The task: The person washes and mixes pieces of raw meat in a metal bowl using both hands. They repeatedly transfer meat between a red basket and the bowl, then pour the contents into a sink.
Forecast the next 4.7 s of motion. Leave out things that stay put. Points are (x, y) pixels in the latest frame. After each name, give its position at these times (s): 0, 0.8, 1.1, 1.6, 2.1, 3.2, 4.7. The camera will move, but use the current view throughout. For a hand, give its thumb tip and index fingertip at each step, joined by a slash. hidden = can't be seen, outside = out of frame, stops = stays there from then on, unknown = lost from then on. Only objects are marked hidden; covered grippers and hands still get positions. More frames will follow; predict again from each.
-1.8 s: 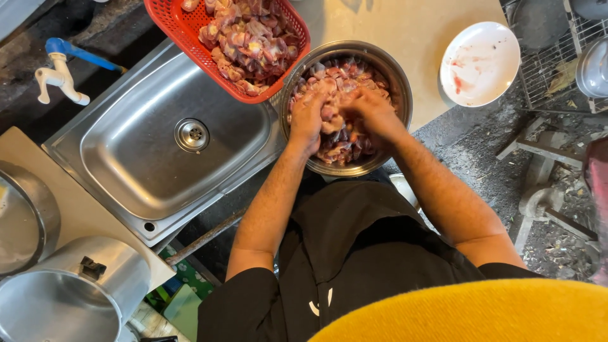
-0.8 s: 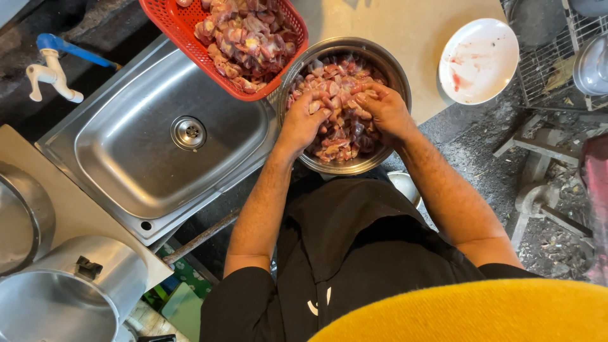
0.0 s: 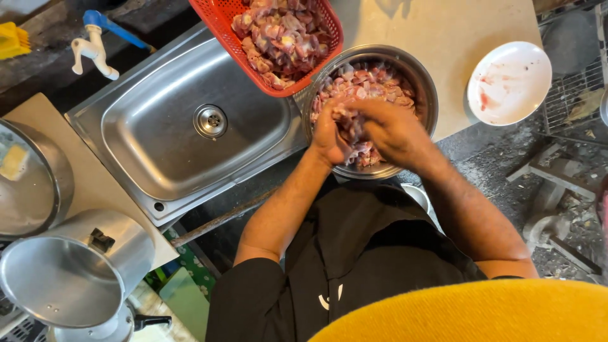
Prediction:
pile of raw meat pieces: (356, 112) (365, 111) (362, 113) (370, 112) (370, 111) (374, 112) (364, 112)
left hand: (345, 86)/(342, 108) (277, 38)/outside (260, 60)/(264, 24) (352, 109)/(354, 76) (348, 106)/(351, 94) (364, 110)/(370, 101) (351, 117)/(354, 109)
right hand: (369, 123)/(345, 106) (345, 147)/(336, 120) (382, 124)/(376, 118) (397, 90)/(394, 90) (371, 131)/(370, 119) (387, 105)/(383, 101) (361, 144)/(363, 106)

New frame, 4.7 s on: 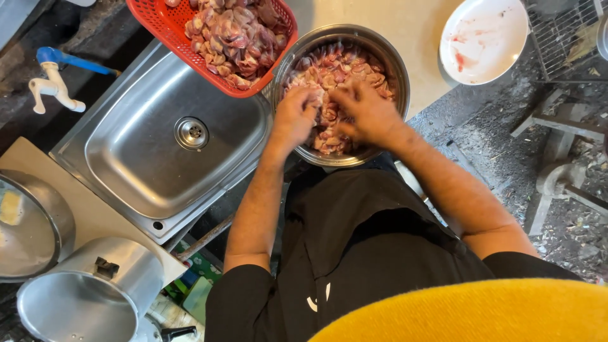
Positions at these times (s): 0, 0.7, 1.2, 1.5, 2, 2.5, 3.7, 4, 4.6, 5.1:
left hand: (319, 106)/(320, 97) (323, 97)/(323, 90) (323, 90)/(322, 94) (320, 90)/(318, 82) (332, 116)/(321, 79) (321, 90)/(324, 98) (316, 105)/(319, 97) (332, 112)/(336, 85) (321, 94)/(333, 89) (322, 108)/(328, 96)
right hand: (336, 131)/(329, 93) (336, 108)/(328, 84) (345, 88)/(347, 98) (349, 106)/(331, 95) (335, 114)/(337, 90) (330, 131)/(305, 116) (355, 100)/(349, 86) (338, 107)/(339, 70) (335, 105)/(336, 83) (376, 84)/(360, 76)

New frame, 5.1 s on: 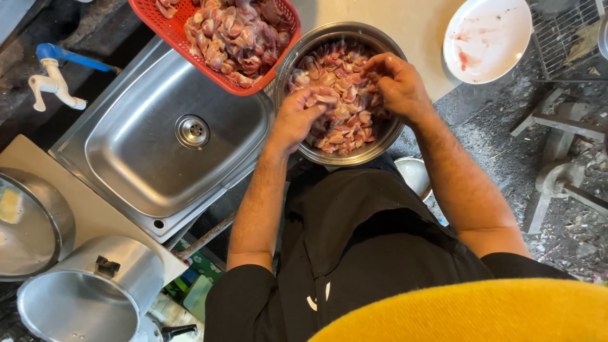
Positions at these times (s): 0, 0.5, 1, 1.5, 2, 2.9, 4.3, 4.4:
pile of raw meat pieces: (339, 97) (338, 96) (335, 99) (338, 99) (341, 86) (351, 87) (356, 70) (344, 95)
left hand: (326, 106)/(332, 93) (316, 82)/(315, 96) (300, 108)/(299, 79) (317, 118)/(314, 109) (309, 93)/(309, 104) (323, 101)/(318, 95) (293, 90)/(308, 87) (273, 86)/(292, 76)
right hand: (381, 81)/(365, 74) (347, 94)/(349, 89) (344, 121)/(339, 107) (358, 94)/(357, 98) (332, 120)/(339, 101) (364, 93)/(353, 79) (345, 94)/(337, 90) (345, 79)/(343, 60)

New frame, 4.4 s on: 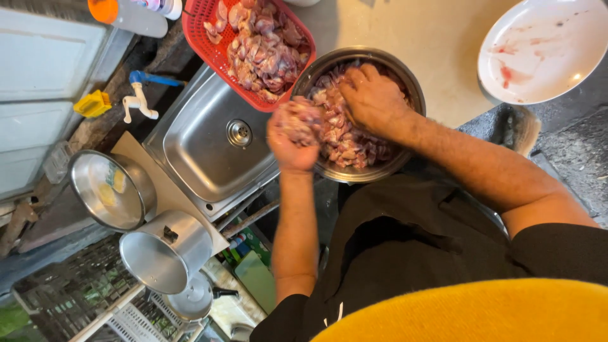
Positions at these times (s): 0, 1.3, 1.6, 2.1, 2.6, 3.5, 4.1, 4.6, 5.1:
pile of raw meat pieces: (344, 120) (347, 115) (346, 116) (348, 114) (347, 110) (350, 112) (347, 114) (350, 117) (355, 114)
left hand: (278, 111)/(295, 102) (330, 130)/(324, 115) (324, 121)/(333, 128) (346, 129)/(349, 123) (355, 137)/(354, 130) (343, 131)/(337, 122) (333, 129)/(330, 121) (331, 125)/(320, 129) (346, 119)/(348, 105)
right hand: (345, 104)/(343, 87) (356, 117)/(346, 115) (360, 103)/(353, 106) (359, 93)/(381, 102) (360, 118)/(360, 112) (366, 129)/(365, 125) (365, 129)/(358, 126) (371, 107)/(362, 88) (364, 99)/(352, 95)

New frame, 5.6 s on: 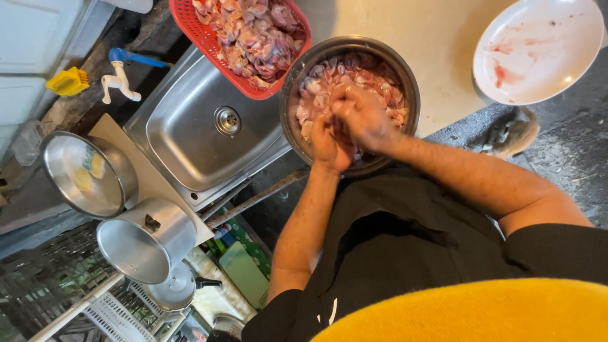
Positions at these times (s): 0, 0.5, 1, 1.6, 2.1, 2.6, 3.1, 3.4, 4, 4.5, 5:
pile of raw meat pieces: (346, 103) (332, 116) (342, 104) (334, 111) (334, 113) (338, 110) (337, 111) (337, 112) (341, 110) (346, 112) (346, 114)
left hand: (332, 116)/(337, 117) (248, 78)/(262, 67) (275, 77)/(275, 61) (312, 79)/(312, 76) (338, 133)/(336, 129) (322, 117)/(322, 97) (332, 119)/(329, 106) (325, 109)/(339, 126) (316, 112)/(321, 115) (340, 127)/(340, 124) (327, 116)/(331, 94)
right hand: (335, 94)/(330, 102) (329, 80)/(327, 75) (323, 150)/(318, 144) (334, 122)/(324, 68) (345, 136)/(319, 104) (353, 129)/(333, 91) (345, 124)/(339, 104) (343, 116)/(339, 111) (349, 141)/(343, 114) (369, 88)/(363, 89) (350, 120)/(358, 101)

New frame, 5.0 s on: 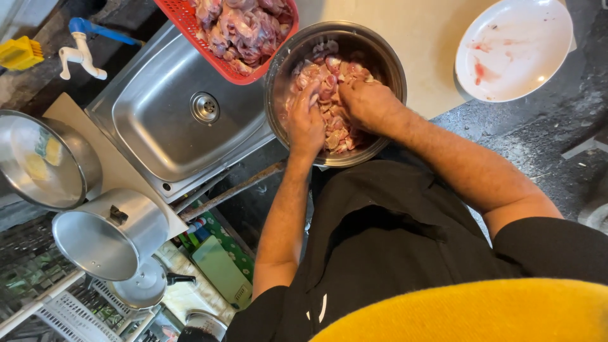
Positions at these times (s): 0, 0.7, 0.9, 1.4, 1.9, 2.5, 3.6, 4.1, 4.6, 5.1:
left hand: (314, 104)/(318, 82) (315, 110)/(312, 101) (318, 100)/(316, 100) (329, 100)/(323, 90) (328, 105)/(322, 86) (284, 85)/(307, 73) (310, 93)/(315, 84) (310, 112)/(313, 106) (307, 102)/(310, 96) (346, 116)/(332, 82)
right hand: (336, 110)/(345, 90) (343, 76)/(346, 81) (344, 86)/(338, 80) (289, 12)/(292, 17) unknown

